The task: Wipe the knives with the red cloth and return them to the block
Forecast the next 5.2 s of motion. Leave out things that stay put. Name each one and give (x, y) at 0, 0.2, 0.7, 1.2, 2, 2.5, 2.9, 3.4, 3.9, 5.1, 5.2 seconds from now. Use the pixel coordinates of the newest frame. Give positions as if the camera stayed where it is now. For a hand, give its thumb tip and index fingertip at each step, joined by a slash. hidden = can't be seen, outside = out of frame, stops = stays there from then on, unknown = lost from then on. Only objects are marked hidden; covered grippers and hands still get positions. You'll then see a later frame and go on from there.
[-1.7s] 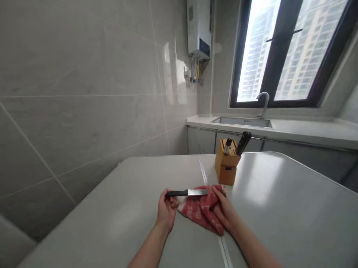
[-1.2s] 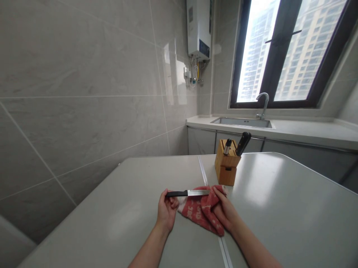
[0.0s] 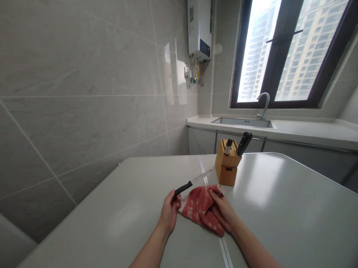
small black-handled knife: (193, 182) (200, 184) (205, 199) (204, 199) (200, 187) (202, 189) (204, 199) (204, 199) (204, 193) (203, 201) (204, 200)
left hand: (175, 189)/(178, 197) (183, 193)/(187, 200) (197, 205)/(197, 213) (199, 205)/(204, 207) (191, 197)/(192, 207) (193, 199)/(194, 209) (200, 208)/(202, 210) (196, 203)/(201, 205) (194, 200)/(196, 210) (199, 206)/(204, 205) (197, 204)/(203, 201)
right hand: (210, 190)/(208, 189) (207, 194)/(204, 191) (209, 191)/(208, 191) (207, 194)/(206, 191) (206, 194)/(205, 190) (206, 197)/(204, 192) (206, 196)/(206, 192) stops

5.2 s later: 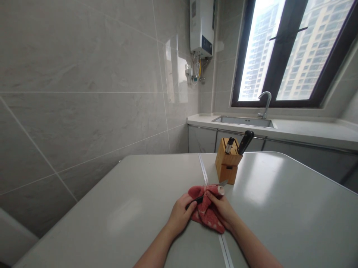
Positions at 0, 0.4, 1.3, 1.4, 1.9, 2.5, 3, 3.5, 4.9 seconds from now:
small black-handled knife: (204, 197) (205, 192) (202, 186) (202, 186) (208, 188) stops
left hand: (197, 201)/(203, 199) (196, 199)/(199, 204) (192, 196)/(191, 207) (192, 196)/(191, 207) (193, 199)/(197, 210) (194, 199)/(195, 213) (199, 205)/(194, 212) (203, 212)/(192, 212) (194, 199)/(197, 216)
right hand: (207, 192)/(206, 189) (207, 192)/(206, 188) (206, 193)/(206, 189) (205, 195)/(205, 190) (205, 196)/(204, 191) (207, 193)/(205, 191) (205, 197)/(203, 192) (201, 202)/(200, 194) (209, 190)/(207, 190)

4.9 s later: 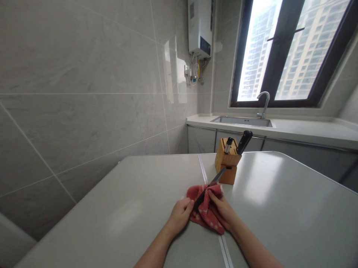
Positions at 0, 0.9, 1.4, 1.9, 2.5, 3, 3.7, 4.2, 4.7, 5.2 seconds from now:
left hand: (194, 199)/(197, 216) (195, 200)/(192, 214) (199, 205)/(193, 214) (202, 216)/(191, 212) (198, 206)/(193, 211) (200, 208)/(193, 210) (201, 210)/(195, 212) (197, 206)/(192, 211) stops
right hand: (209, 190)/(206, 189) (203, 198)/(202, 193) (204, 196)/(203, 193) (202, 202)/(200, 194) (204, 196)/(201, 194) (201, 201)/(199, 196) (200, 200)/(199, 195) (205, 192)/(203, 190) (208, 190)/(205, 192) (199, 201)/(200, 194)

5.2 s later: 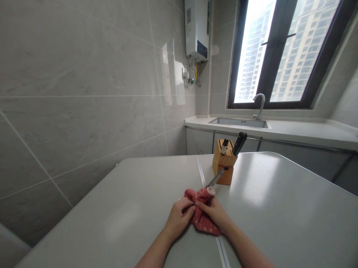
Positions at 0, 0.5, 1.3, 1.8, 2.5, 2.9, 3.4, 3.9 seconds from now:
small black-handled knife: (209, 186) (185, 187) (229, 140) (230, 145) (231, 143) (231, 141) (230, 139) (229, 136)
black-handled cleaver: (239, 144) (239, 144) (239, 144) (239, 144) (239, 144) (238, 149) (242, 133) (239, 99)
left hand: (195, 206)/(196, 211) (167, 194)/(166, 206) (237, 122)/(231, 128) (239, 129)/(230, 133) (240, 127)/(230, 128) (251, 137)/(238, 135) (254, 108)/(243, 113) (212, 49)/(208, 66)
right hand: (197, 202)/(197, 196) (206, 192)/(203, 193) (203, 197)/(201, 194) stops

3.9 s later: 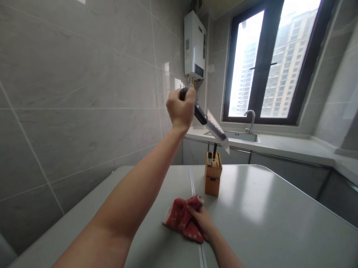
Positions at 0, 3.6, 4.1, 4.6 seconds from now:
red patterned cloth: (184, 218) hidden hidden (193, 225)
black-handled cleaver: (210, 124) (189, 202) (197, 199) (199, 200)
left hand: (191, 90)/(188, 100) (169, 222)/(166, 219) (175, 223)/(172, 221) (176, 223)/(173, 221)

